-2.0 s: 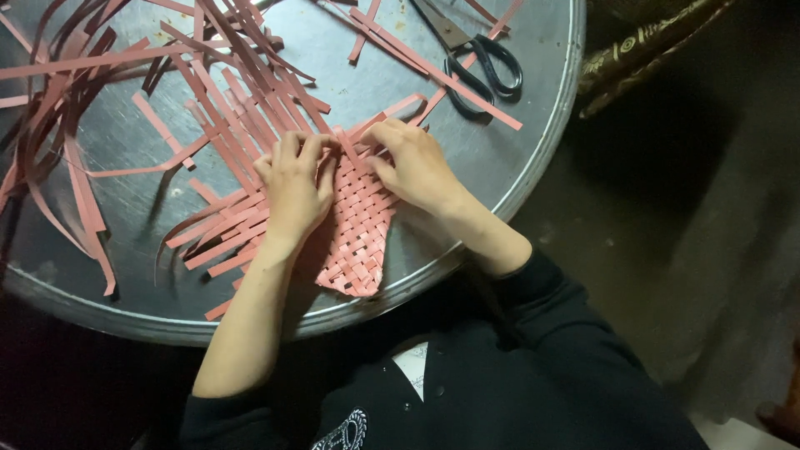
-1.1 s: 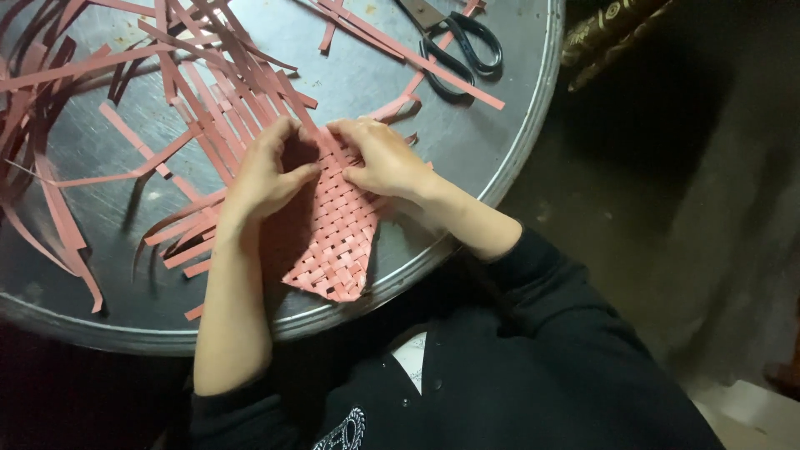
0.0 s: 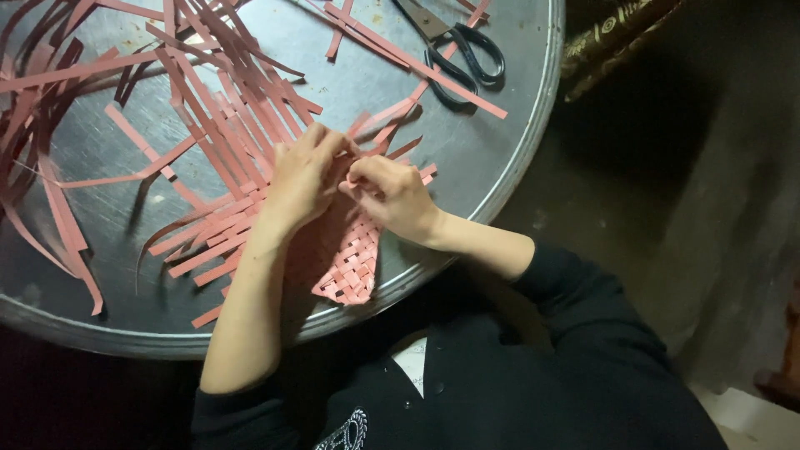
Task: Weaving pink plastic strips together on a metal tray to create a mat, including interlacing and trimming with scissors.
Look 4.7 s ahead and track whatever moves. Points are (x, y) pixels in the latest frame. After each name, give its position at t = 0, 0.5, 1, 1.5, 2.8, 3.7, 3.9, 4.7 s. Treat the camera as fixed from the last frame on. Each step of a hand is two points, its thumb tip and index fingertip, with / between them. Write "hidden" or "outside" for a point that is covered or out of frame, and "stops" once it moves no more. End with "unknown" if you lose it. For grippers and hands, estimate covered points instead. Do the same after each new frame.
pink woven mat: (320, 222) (310, 225) (304, 234) (291, 245) (320, 242) stops
loose pink plastic strip: hidden (281, 71) (281, 71) (292, 53) (291, 36) stops
left hand: (342, 169)/(350, 156) (324, 172)/(332, 164) (319, 180)/(335, 175) (312, 190)/(335, 186) (341, 190)/(353, 157) (331, 169)/(339, 149) (332, 174)/(334, 150) (321, 179)/(337, 153)
right hand: (354, 186)/(349, 179) (348, 164)/(344, 164) (362, 150)/(363, 149) (290, 70)/(308, 45) (366, 193)/(365, 177) (354, 211)/(355, 188) (353, 212)/(355, 190) (348, 185)/(335, 158)

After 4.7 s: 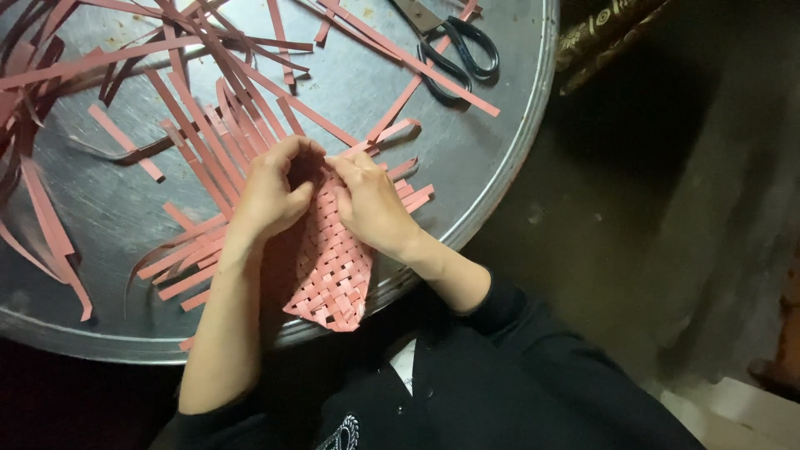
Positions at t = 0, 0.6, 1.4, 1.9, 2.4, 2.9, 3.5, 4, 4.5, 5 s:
pink woven mat: (312, 244) (307, 248) (299, 256) (301, 257) (301, 257) (295, 256) (293, 258) (306, 233) stops
long pink plastic strip: (299, 105) (299, 105) (299, 105) (299, 105) (299, 105) (302, 85) (303, 91) hidden hidden hidden
left hand: (311, 184)/(328, 158) (315, 175)/(323, 165) (301, 189)/(312, 174) (304, 186)/(326, 165) (310, 190)/(328, 165) (300, 189)/(320, 165) (297, 206)/(310, 166) (277, 251)/(240, 231) (293, 248)/(227, 254) (292, 245)/(241, 247)
right hand: (340, 190)/(326, 162) (338, 188)/(321, 179) (336, 186)/(323, 181) (343, 185)/(331, 152) (419, 101)/(401, 87) (343, 98)/(342, 105) (324, 233)/(315, 200) (354, 228)/(364, 189) (313, 202)/(227, 194) (312, 198)/(242, 194)

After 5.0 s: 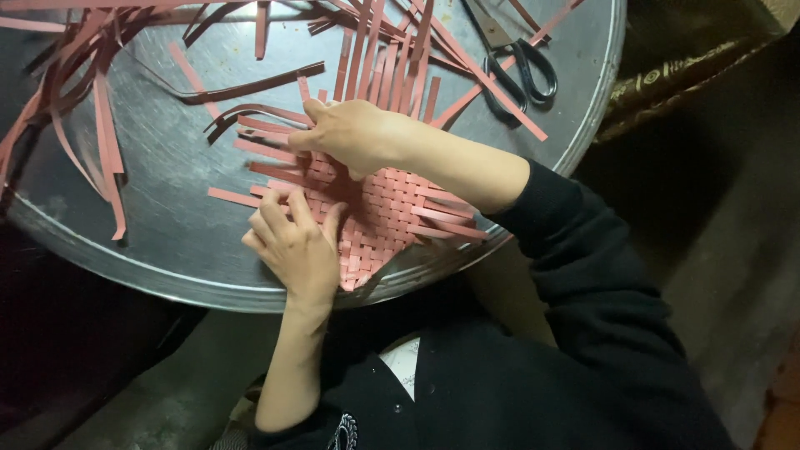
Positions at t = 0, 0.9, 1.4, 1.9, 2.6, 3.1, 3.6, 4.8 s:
pink woven mat: (360, 202) (342, 207) (327, 217) (317, 218) (328, 196) (325, 198) (324, 200) (331, 199)
left hand: (342, 208)/(298, 197) (308, 205)/(270, 178) (286, 218)/(255, 202) (275, 219)/(253, 190) (294, 141)/(290, 133) (289, 141)/(294, 132) (289, 147)/(285, 139) (297, 144)/(297, 134)
right hand: (368, 170)/(306, 150) (364, 70)/(360, 75) (320, 67)/(304, 67) (350, 43)/(347, 7) (338, 177)/(336, 121) (334, 176)/(332, 126) (333, 168)/(311, 127) (305, 138)/(305, 131)

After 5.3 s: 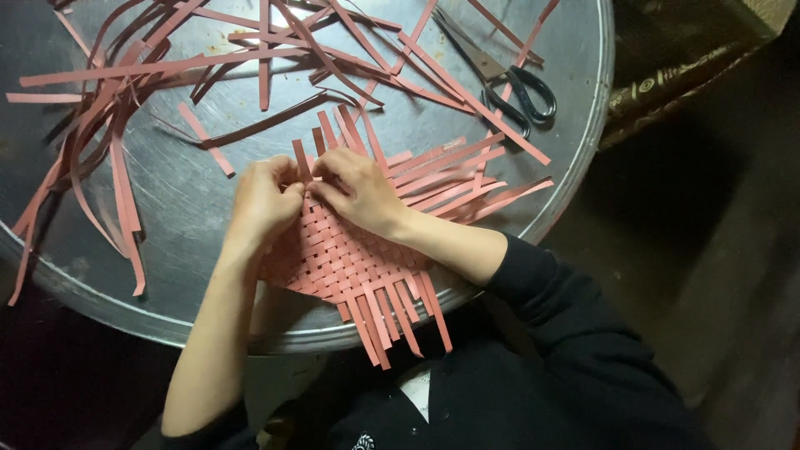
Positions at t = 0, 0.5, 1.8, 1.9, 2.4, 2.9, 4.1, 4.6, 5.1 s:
left hand: (301, 186)/(307, 181) (300, 182)/(307, 179) (300, 183)/(302, 180) (299, 183)/(300, 180) (301, 190)/(293, 173) (295, 192)/(301, 182) (328, 216)/(303, 194) (327, 213)/(307, 199) (330, 212)/(307, 204)
right hand: (310, 184)/(314, 176) (312, 186)/(314, 176) (324, 194)/(319, 176) (330, 191)/(315, 179) (338, 189)/(303, 186) (324, 188)/(301, 189) (323, 180)/(332, 180) (323, 179)/(330, 180) (342, 181)/(350, 176)

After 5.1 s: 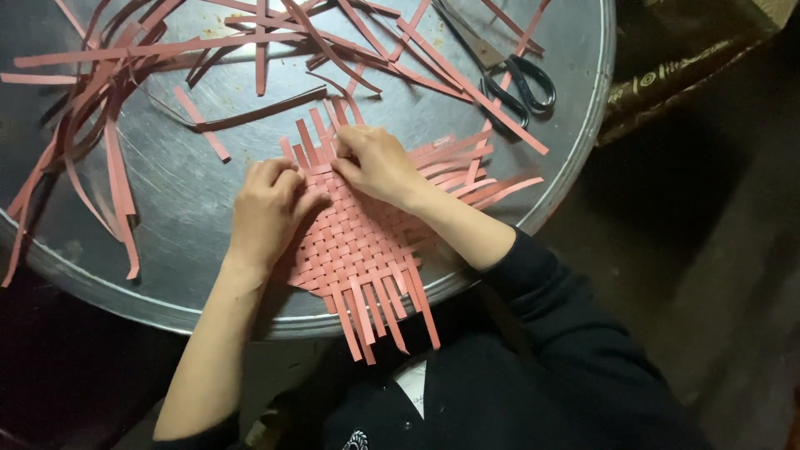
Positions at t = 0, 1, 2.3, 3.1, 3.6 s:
left hand: (324, 195)/(301, 186) (325, 158)/(327, 166) (327, 161)/(325, 158) (344, 171)/(342, 160) (335, 158)/(336, 164)
right hand: (336, 163)/(344, 158) (346, 164)/(334, 149) (351, 179)/(346, 157) (355, 171)/(347, 143) (356, 149)/(345, 136)

